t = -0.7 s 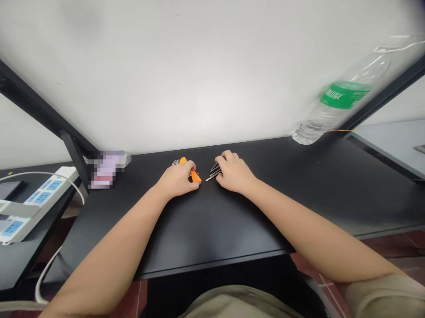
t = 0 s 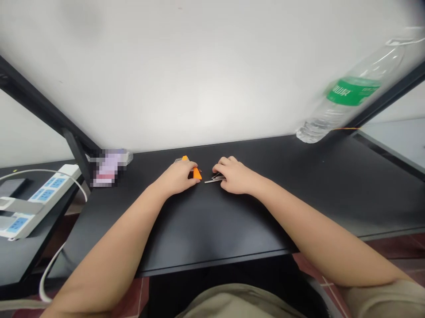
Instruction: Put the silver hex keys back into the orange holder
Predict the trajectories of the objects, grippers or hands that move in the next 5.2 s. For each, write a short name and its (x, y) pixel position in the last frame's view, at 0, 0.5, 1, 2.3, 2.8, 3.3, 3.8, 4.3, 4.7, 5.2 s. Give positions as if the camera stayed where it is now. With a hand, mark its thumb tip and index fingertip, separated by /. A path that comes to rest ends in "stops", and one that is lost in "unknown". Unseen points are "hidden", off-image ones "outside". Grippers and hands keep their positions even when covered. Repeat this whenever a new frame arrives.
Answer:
orange hex key holder: (197, 174) (196, 175) (199, 167) stops
left hand: (198, 180)/(199, 170) (198, 179)/(199, 170) (200, 175)/(201, 162) stops
right hand: (224, 180)/(214, 175) (231, 170)/(229, 175) (226, 181)/(224, 179) (230, 167)/(230, 168) (232, 167)/(232, 168) (236, 168)/(236, 168) (236, 166)/(233, 168) (231, 168)/(230, 170) (226, 173)/(224, 176) (227, 173)/(226, 176)

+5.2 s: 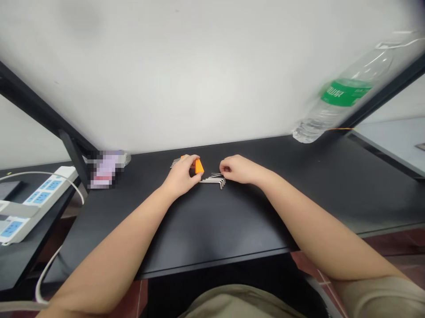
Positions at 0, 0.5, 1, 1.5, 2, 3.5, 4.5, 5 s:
largest silver hex key: (212, 182) (212, 182) (212, 182) (212, 182) (212, 182) (205, 173) stops
right hand: (226, 173)/(225, 176) (228, 175)/(226, 177) (227, 172)/(224, 174) (229, 173)/(223, 176) (224, 179)/(223, 180) (205, 170)/(205, 170) (215, 168)/(213, 169) (216, 164)/(217, 165)

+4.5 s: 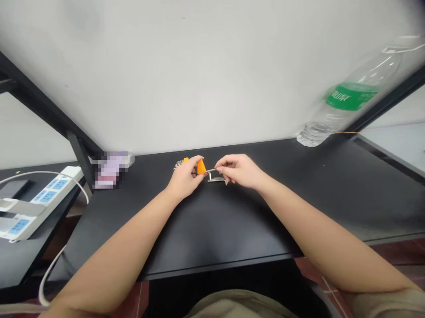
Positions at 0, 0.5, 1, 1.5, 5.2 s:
left hand: (202, 176)/(204, 161) (205, 176)/(204, 163) (206, 176)/(204, 165) (207, 176)/(208, 170) (197, 179)/(199, 164)
right hand: (218, 170)/(216, 172) (219, 166)/(220, 168) (219, 161)/(223, 165) (209, 164)/(211, 172) (243, 207)/(232, 183)

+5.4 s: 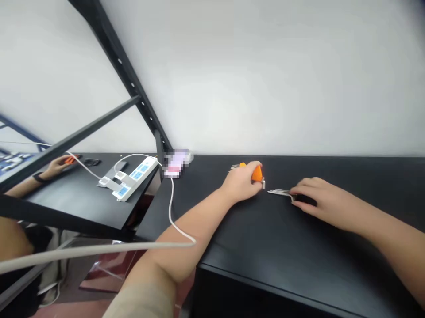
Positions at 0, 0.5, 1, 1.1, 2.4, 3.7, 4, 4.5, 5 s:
orange hex key holder: (257, 174) (260, 176) (263, 173) (261, 172) (271, 171) (270, 166) (272, 171) (285, 170) (277, 176)
long silver hex key: hidden (286, 212) (281, 214) (284, 215) (292, 171) hidden hidden hidden hidden
medium silver hex key: hidden (279, 190) (279, 190) (279, 190) (279, 190) (283, 190) (287, 185) (293, 176) (292, 178)
left hand: (260, 183)/(261, 167) (260, 184)/(263, 169) (262, 182)/(267, 167) (262, 179)/(268, 165) (269, 177)/(274, 165) (270, 175)/(275, 156) (273, 175)/(285, 158) (275, 178)/(296, 161) (273, 182)/(282, 165)
right hand: (292, 198)/(288, 195) (285, 203)/(272, 202) (292, 209)/(295, 213) (298, 207)/(297, 210) (303, 170)/(300, 171) (295, 195)/(294, 196) (302, 193)/(302, 191) (303, 180)/(299, 179) (302, 178)/(296, 180)

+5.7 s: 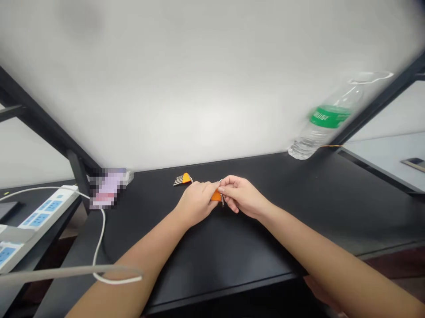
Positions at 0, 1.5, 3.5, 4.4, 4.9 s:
orange hex key holder: (216, 195) (210, 189) stops
left hand: (215, 197)/(220, 186) (207, 192)/(207, 180) (209, 194)/(209, 179) stops
right hand: (219, 187)/(222, 190) (215, 200)/(214, 197) (246, 171)/(235, 163) (227, 190)/(226, 191) (225, 188)/(222, 190)

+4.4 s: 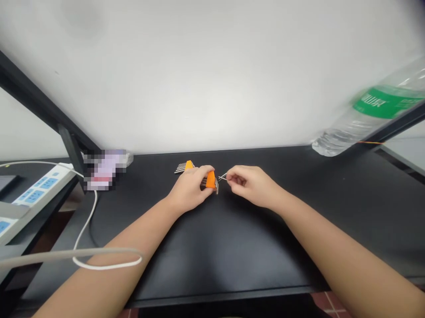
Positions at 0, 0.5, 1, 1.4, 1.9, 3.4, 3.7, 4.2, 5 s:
thin silver hex key: hidden hidden hidden hidden hidden (224, 187) (230, 188) (232, 182) (221, 175)
right hand: (233, 185)/(232, 186) (231, 183)/(227, 184) (228, 180)/(228, 183) (227, 180)/(226, 183) (218, 175)/(227, 179) (233, 189)/(233, 192) (233, 186)/(233, 188) (242, 188)/(241, 189) (229, 176)/(229, 178)

